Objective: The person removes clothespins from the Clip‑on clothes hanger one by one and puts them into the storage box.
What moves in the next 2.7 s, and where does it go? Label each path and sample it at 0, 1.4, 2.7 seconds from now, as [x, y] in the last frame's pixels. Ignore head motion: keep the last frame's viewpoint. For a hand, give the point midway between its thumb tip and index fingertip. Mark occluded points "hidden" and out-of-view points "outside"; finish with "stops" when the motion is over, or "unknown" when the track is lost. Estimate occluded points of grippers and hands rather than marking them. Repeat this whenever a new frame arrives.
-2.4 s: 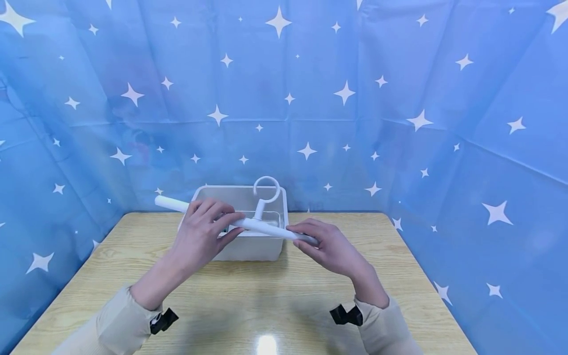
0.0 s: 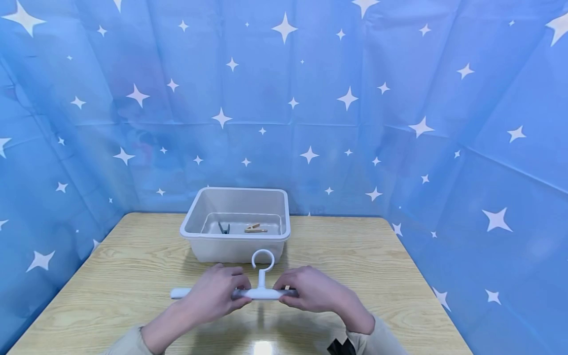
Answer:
white plastic clothes hanger: [262, 293] [261, 314] [261, 319]
left hand: [256, 299] [256, 318] [258, 321]
right hand: [285, 297] [284, 317] [285, 315]

